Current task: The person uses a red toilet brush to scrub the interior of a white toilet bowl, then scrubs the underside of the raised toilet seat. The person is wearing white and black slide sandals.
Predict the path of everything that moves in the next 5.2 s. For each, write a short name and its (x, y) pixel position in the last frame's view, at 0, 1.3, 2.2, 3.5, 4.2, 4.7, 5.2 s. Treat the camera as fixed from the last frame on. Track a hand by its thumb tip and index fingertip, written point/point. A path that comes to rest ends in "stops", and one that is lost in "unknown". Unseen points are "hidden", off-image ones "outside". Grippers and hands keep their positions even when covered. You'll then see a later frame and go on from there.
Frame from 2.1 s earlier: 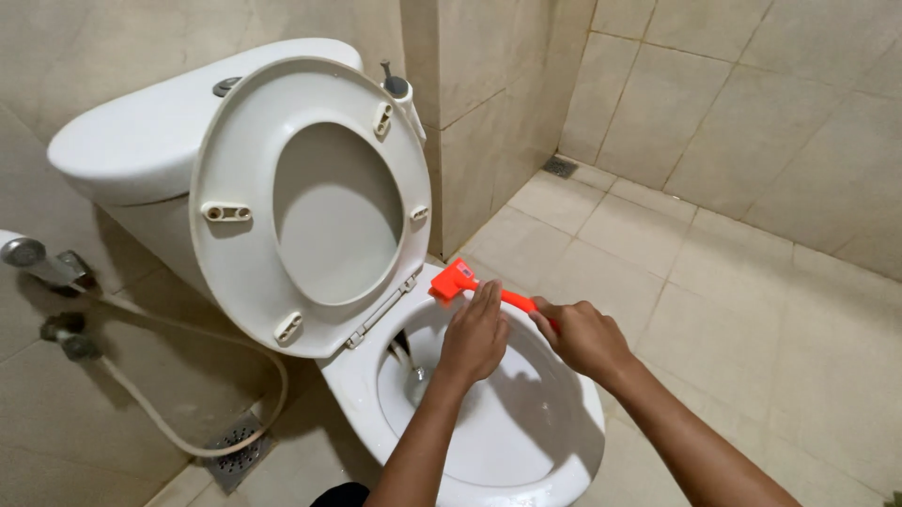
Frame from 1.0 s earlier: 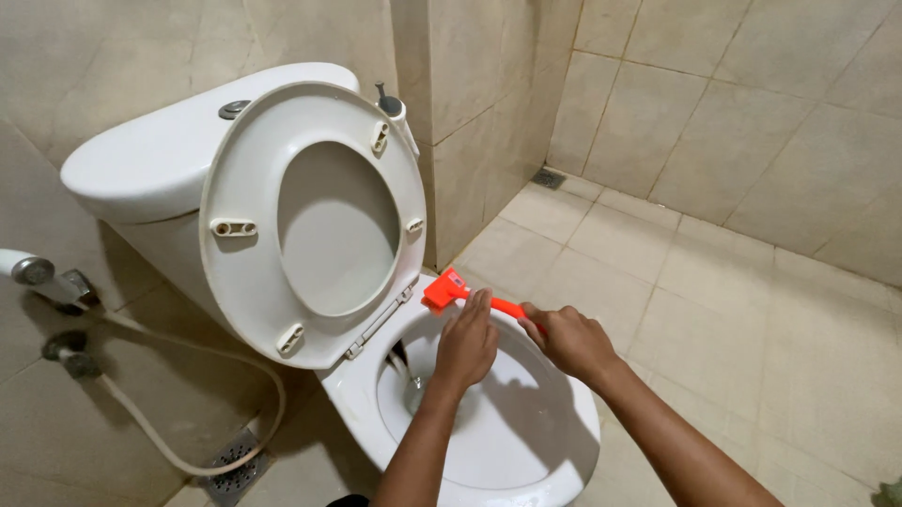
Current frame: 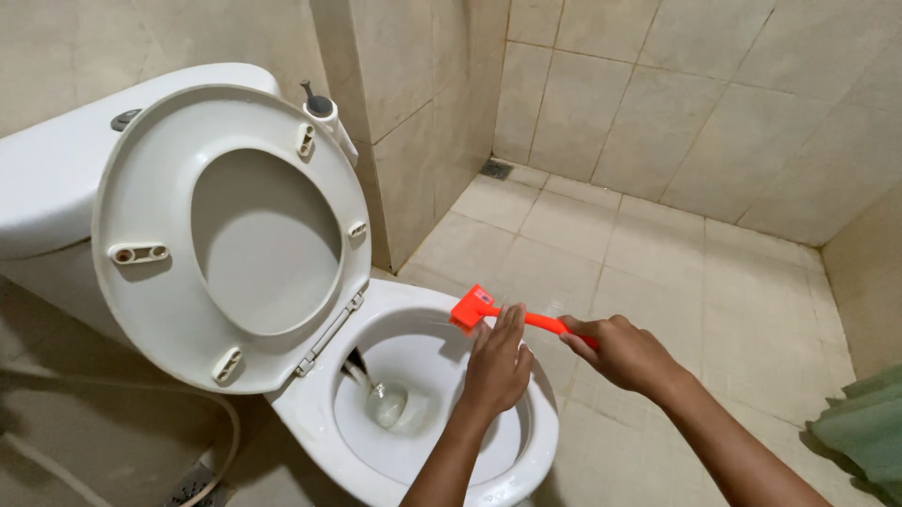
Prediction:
red toilet brush: (530, 320) (574, 339) (598, 349) (483, 291) (505, 292) (506, 297) (445, 358)
left hand: (524, 347)/(518, 305) (567, 373)/(563, 327) (589, 382)/(586, 336) (479, 315)/(468, 281) (506, 316)/(489, 284) (510, 319)/(490, 290) (455, 370)/(419, 345)
right hand: (565, 340)/(563, 326) (622, 365)/(609, 343) (647, 379)/(641, 360) (516, 307)/(511, 291) (546, 305)/(534, 288) (549, 312)/(535, 291) (488, 371)/(470, 347)

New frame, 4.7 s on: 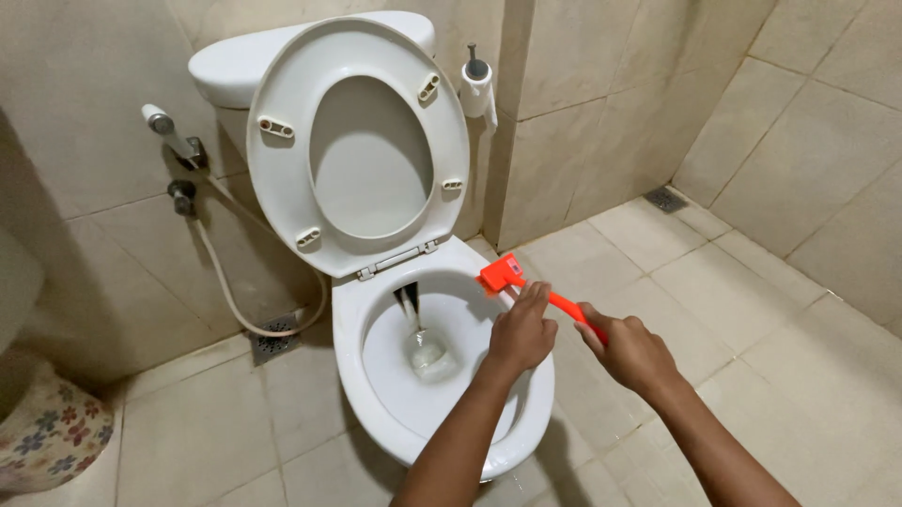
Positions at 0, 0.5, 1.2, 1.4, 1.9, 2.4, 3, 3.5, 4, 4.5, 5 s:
red toilet brush: (551, 297) (461, 310) (381, 331) (388, 364) (374, 364) (371, 365) (395, 380) (396, 382) (414, 390) (387, 376) (394, 383)
left hand: (546, 320)/(542, 285) (464, 325)/(449, 290) (382, 348)/(371, 316) (389, 387)/(379, 351) (374, 381)/(364, 346) (372, 382)/(361, 347) (402, 403)/(384, 364) (402, 402)/(385, 368) (406, 404)/(393, 369) (373, 383)/(368, 354) (383, 393)/(373, 364)
right hand: (581, 331)/(582, 307) (486, 340)/(487, 315) (409, 356)/(407, 331) (426, 393)/(421, 366) (403, 396)/(403, 367) (397, 394)/(395, 366) (439, 407)/(431, 373) (438, 411)/(430, 382) (455, 410)/(451, 439) (417, 396)/(409, 405) (431, 403)/(427, 421)

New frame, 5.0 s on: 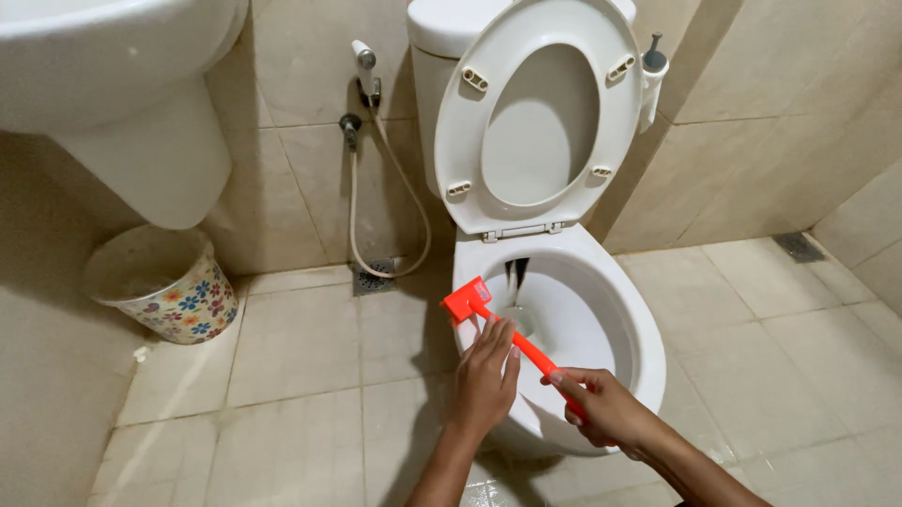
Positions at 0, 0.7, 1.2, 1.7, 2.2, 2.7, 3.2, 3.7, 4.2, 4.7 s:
red toilet brush: (524, 345) (534, 334) (532, 325) (536, 326) (566, 365) (536, 341) (584, 387) (527, 334) (545, 348) (523, 328)
left hand: (515, 350)/(509, 322) (525, 339)/(523, 314) (523, 328)/(521, 303) (526, 341)/(525, 308) (562, 392)/(552, 350) (527, 361)/(521, 322) (582, 425)/(571, 372) (517, 349)/(510, 314) (536, 367)/(529, 329) (517, 344)/(510, 310)
right hand: (557, 374)/(543, 390) (567, 365)/(550, 380) (561, 352)/(545, 364) (572, 353)/(560, 368) (625, 384)/(613, 406) (583, 363)/(572, 382) (650, 405)/(634, 426) (568, 354)/(556, 374) (592, 372)/(581, 390) (566, 354)/(555, 373)

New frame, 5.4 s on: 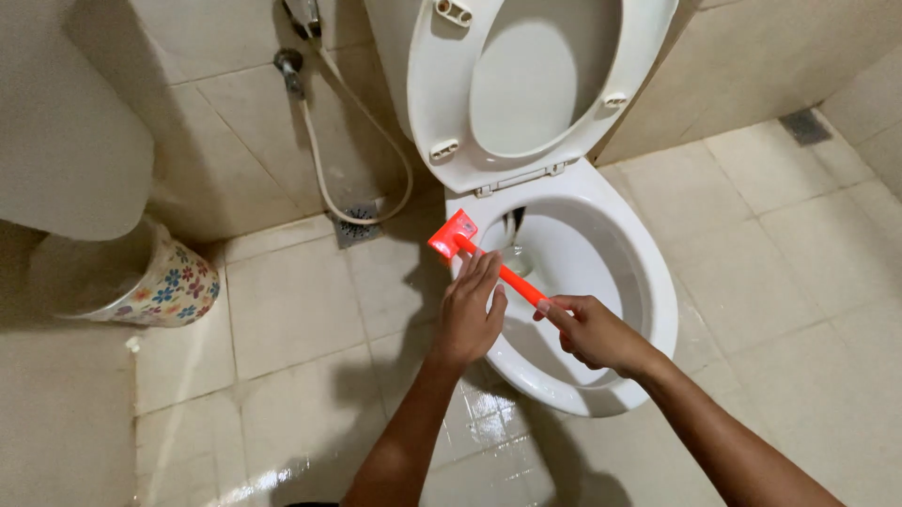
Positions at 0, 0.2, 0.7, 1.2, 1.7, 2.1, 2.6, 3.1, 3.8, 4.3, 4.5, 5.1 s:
red toilet brush: (507, 276) (511, 287) (517, 354) (502, 359) (502, 348) (532, 405) (481, 328) (503, 391) (541, 430) (614, 469) (619, 491) (640, 473)
left hand: (500, 289)/(496, 253) (502, 297)/(501, 262) (516, 362)/(510, 330) (523, 374)/(494, 329) (525, 367)/(494, 320) (557, 431)/(524, 377) (500, 344)/(473, 299) (521, 418)/(499, 362) (555, 455)/(539, 390) (627, 501)/(614, 433) outside/(621, 456) (647, 506)/(640, 434)
right hand: (541, 305)/(539, 328) (543, 319)/(549, 352) (548, 396)/(556, 434) (529, 405)/(534, 445) (527, 389)/(529, 427) (559, 460)/(563, 504) (501, 366)/(502, 403) (521, 442)/(514, 486) (552, 481)/outside outside outside outside

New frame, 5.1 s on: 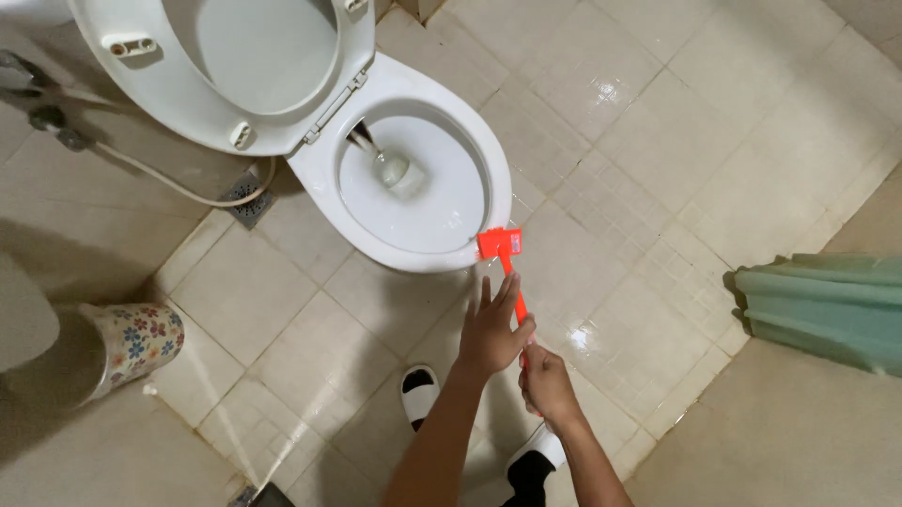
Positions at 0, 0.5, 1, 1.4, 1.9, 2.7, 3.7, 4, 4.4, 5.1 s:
red toilet brush: (519, 303) (518, 287) (522, 300) (523, 293) (521, 266) (527, 239) (510, 146) (523, 156) (511, 132) (555, 216)
left hand: (531, 322)/(512, 275) (529, 297)/(512, 252) (534, 315)/(515, 269) (532, 299)/(514, 254) (534, 278)/(513, 232) (542, 256)/(518, 212) (529, 155)/(492, 125) (542, 165)/(504, 137) (528, 138)/(489, 112) (570, 225)/(536, 190)
right hand: (530, 338)/(524, 367) (527, 314)/(521, 344) (534, 329)/(524, 360) (528, 319)/(514, 340) (533, 294)/(524, 322) (540, 268)/(535, 302) (534, 164)/(546, 197) (549, 176)/(559, 209) (532, 145)/(544, 177) (577, 236)/(580, 271)

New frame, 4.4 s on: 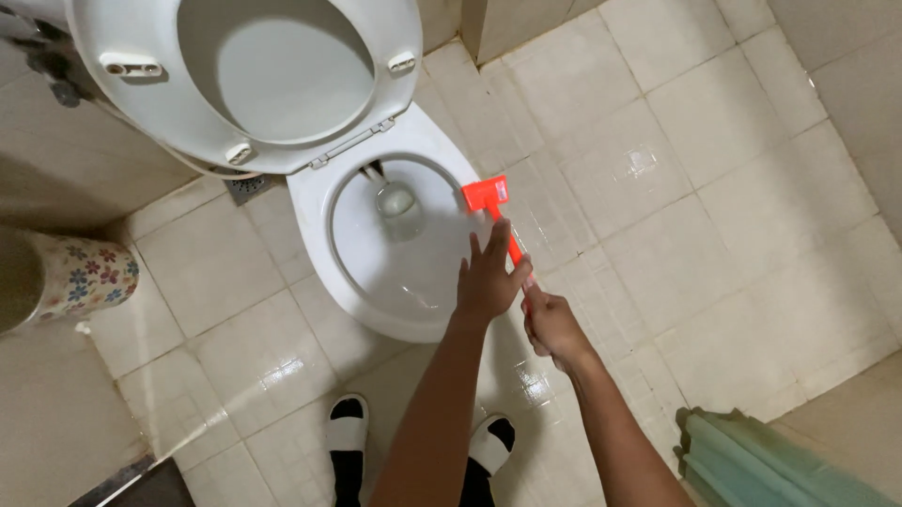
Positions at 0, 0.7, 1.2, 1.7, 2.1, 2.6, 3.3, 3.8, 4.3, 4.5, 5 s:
red toilet brush: (514, 253) (529, 354) (504, 404) (506, 401) (463, 456) (449, 434) (388, 435) (352, 395) (298, 333) (286, 313) (278, 319)
left hand: (531, 263)/(502, 221) (542, 365)/(521, 317) (516, 420)/(498, 367) (517, 410)/(505, 357) (473, 477)/(464, 417) (463, 446)/(449, 389) (405, 436)/(379, 387) (368, 402)/(343, 355) (317, 336)/(294, 295) (305, 318)/(284, 276) (301, 329)/(276, 288)
right hand: (529, 279)/(529, 316) (542, 388)/(533, 424) (514, 443)/(503, 479) (510, 433)/(496, 470) (467, 493)/outside (459, 473)/outside (394, 463)/outside (364, 426)/(368, 464) (308, 355)/(313, 397) (295, 335)/(305, 378) (283, 352)/(291, 392)

